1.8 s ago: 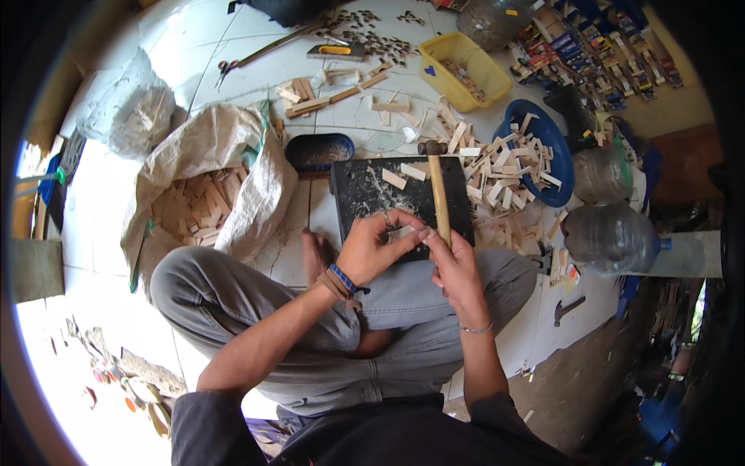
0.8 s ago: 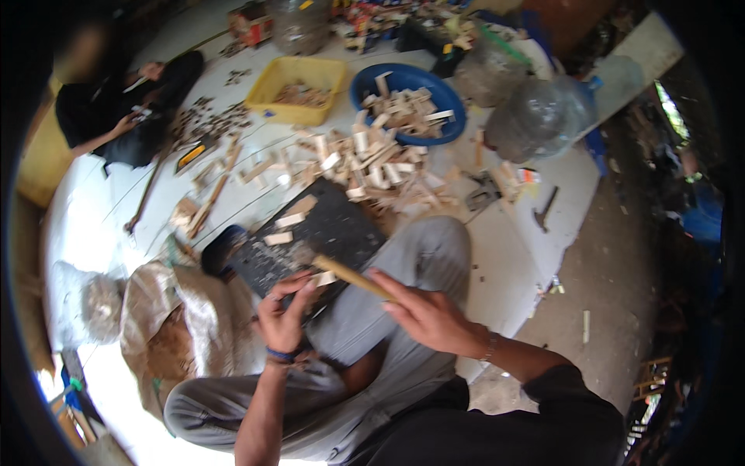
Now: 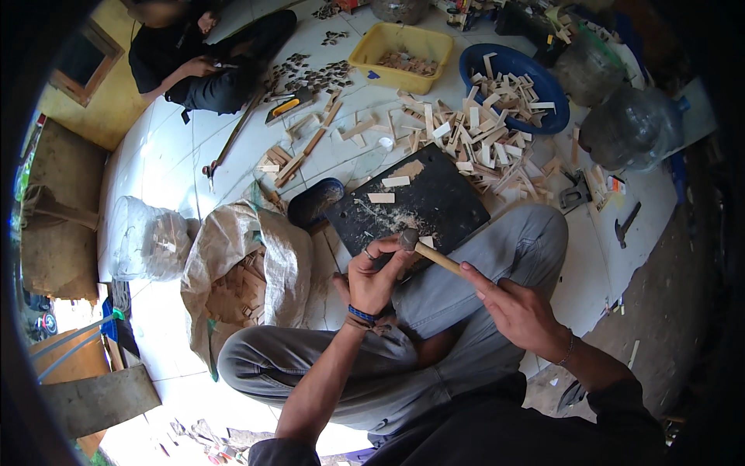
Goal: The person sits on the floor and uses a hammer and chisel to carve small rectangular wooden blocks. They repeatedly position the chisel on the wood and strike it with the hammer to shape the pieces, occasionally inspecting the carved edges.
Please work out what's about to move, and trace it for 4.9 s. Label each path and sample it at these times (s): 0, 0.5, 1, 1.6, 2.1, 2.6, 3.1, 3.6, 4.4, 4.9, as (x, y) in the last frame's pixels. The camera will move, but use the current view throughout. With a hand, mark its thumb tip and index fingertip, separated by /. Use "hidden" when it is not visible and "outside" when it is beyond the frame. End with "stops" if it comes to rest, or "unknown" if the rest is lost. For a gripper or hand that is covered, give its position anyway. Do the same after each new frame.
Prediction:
wooden-handled hammer: (449, 264) (428, 267) (440, 264) (474, 260) (506, 233) (504, 239) (431, 216) (407, 208) (413, 210) (451, 236)
L-shaped wooden piece: (423, 243) (403, 248) (408, 243) (415, 241) (426, 237) (427, 235) (412, 236) (397, 223) (405, 225) (408, 223)
left hand: (407, 253)/(404, 248) (389, 257)/(387, 255) (392, 253)/(387, 249) (420, 252)/(414, 233) (423, 246)/(418, 230) (423, 246)/(419, 231) (421, 253)/(413, 244) (401, 244)/(400, 232) (402, 243)/(404, 235) (408, 244)/(410, 235)
right hand: (488, 298)/(470, 263) (481, 305)/(461, 269) (470, 303)/(461, 262) (494, 293)/(485, 258) (515, 279)/(511, 243) (511, 276)/(509, 240) (424, 260)/(426, 248) (407, 243)/(408, 233) (417, 242)/(420, 237) (460, 267)/(461, 258)

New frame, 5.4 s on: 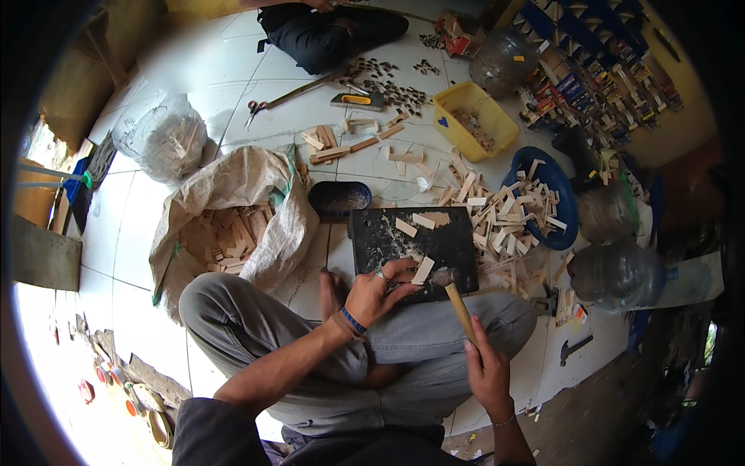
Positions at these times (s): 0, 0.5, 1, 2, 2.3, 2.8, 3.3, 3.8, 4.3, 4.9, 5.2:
wooden-handled hammer: (462, 315) (472, 311) (453, 303) (442, 310) (483, 325) (473, 314) (468, 274) (456, 264) stops
L-shaped wooden piece: (421, 271) (423, 272) (424, 271) (424, 268) (425, 269) (427, 273) (424, 265) (401, 274) (407, 274) (377, 259) (379, 258)
left hand: (415, 287)/(411, 264) (414, 287)/(410, 264) (414, 287)/(408, 265) (417, 284)/(406, 260) (418, 286)/(406, 262) (417, 286)/(409, 264) (411, 282)/(408, 260) (399, 259)/(389, 237) (393, 277)/(395, 244) (381, 240)/(375, 223) (387, 248)/(377, 229)
right hand: (468, 346)/(475, 315) (472, 349)/(482, 320) (473, 347)/(484, 318) (471, 347)/(485, 318) (484, 351)/(505, 323) (474, 345)/(489, 317) (475, 307)/(482, 285) (408, 297)/(426, 266) (411, 277)/(413, 267) (409, 245)/(414, 242) (406, 246)/(412, 244)

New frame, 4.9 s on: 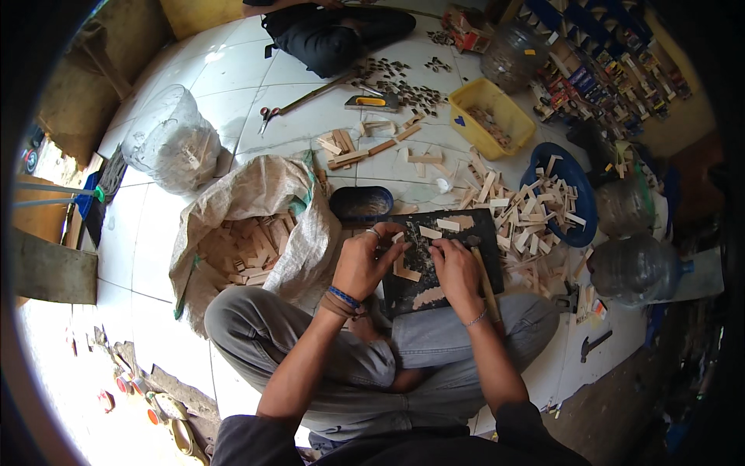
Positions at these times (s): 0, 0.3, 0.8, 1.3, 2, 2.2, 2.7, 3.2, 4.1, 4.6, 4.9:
L-shaped wooden piece: (403, 266) (404, 265) (423, 276) (432, 280) (456, 312) (435, 272) (417, 262) (422, 268) (402, 249) (408, 246) (409, 248)
small rectangular wooden block: (430, 232) (430, 232) (430, 232) (430, 232) (429, 233) (429, 233) (429, 233) (431, 241) (448, 266) (435, 276) (434, 274)
left hand: (406, 247)/(400, 230) (412, 254)/(401, 235) (429, 276)/(426, 253) (439, 291)/(433, 267) (453, 321)/(457, 302) (440, 287)/(435, 267) (418, 265)/(410, 249) (419, 275)/(415, 259) (407, 247)/(417, 255) (416, 252)/(427, 255) (418, 252)/(428, 261)
right hand: (433, 249)/(437, 245) (430, 250)/(435, 247) (455, 277)/(459, 274) (461, 273)/(458, 265) (441, 229)/(444, 226) (438, 228)/(441, 225) (441, 225)/(445, 223) (439, 245)/(444, 238) (456, 280)/(458, 275) (449, 281)/(449, 275) (447, 278)/(448, 273)

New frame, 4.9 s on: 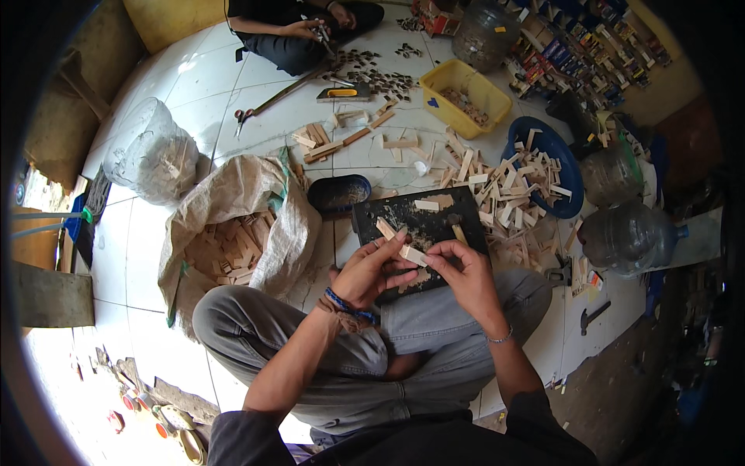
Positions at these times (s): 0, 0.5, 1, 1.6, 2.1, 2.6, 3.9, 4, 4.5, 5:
L-shaped wooden piece: (388, 232) (388, 239) (391, 239) (408, 247) (425, 264) (420, 268) (416, 272) stops
small rectangular wooden block: (414, 255) (414, 255) (414, 257) (439, 268) (441, 256) (440, 257) (438, 261) stops
left hand: (397, 234)/(409, 244) (398, 234)/(409, 254) (402, 238)/(407, 247) (411, 256)/(410, 233) (424, 273)/(424, 247) (426, 276)/(427, 256) stops
right hand: (430, 258)/(430, 254) (426, 259)/(428, 255) (429, 259)/(429, 255) (447, 268)/(448, 263) (450, 265)/(455, 256) (454, 264)/(458, 251) (448, 264)/(444, 266) stops

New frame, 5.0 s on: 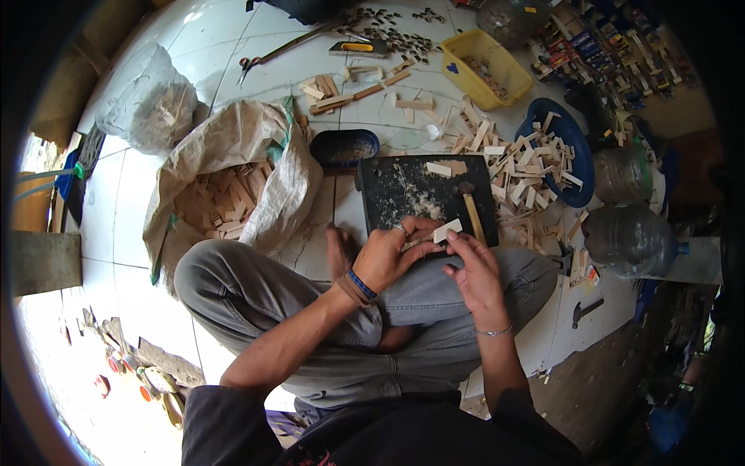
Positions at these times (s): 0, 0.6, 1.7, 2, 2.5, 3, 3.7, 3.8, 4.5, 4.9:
right hand: (452, 234)/(450, 238) (453, 234)/(451, 238) (460, 237)/(456, 235) (472, 236)/(466, 235) (447, 223)/(453, 223) stops

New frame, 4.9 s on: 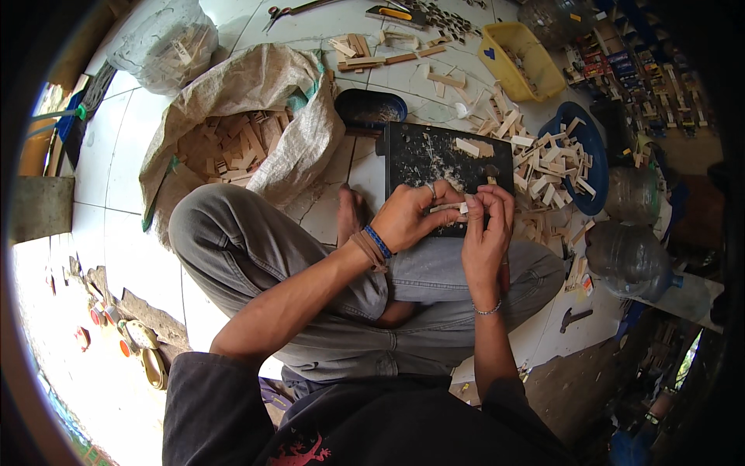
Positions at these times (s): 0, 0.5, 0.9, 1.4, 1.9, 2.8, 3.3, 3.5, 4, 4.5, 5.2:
small rectangular wooden block: (463, 207) (463, 207) (462, 213) hidden hidden (463, 198) (461, 198) (462, 198) (457, 195) (452, 197) (433, 201)
left hand: (460, 218)/(457, 202) (459, 217)/(459, 200) (456, 220)/(456, 205) (449, 216)/(449, 200) (440, 217)/(442, 199) (438, 215)/(442, 196) (436, 216)/(443, 195) (435, 213)/(442, 193) (433, 209)/(439, 193) (434, 213)/(437, 195) (410, 181)/(415, 168)
right hand: (470, 199)/(476, 199) (470, 199)/(476, 198) (468, 205)/(474, 202) (456, 209)/(465, 204) (454, 207)/(466, 200) (443, 219)/(457, 193) (444, 218)/(456, 195) (444, 218)/(456, 194) (445, 213)/(458, 196) (447, 206)/(452, 204) (439, 193)/(448, 195)

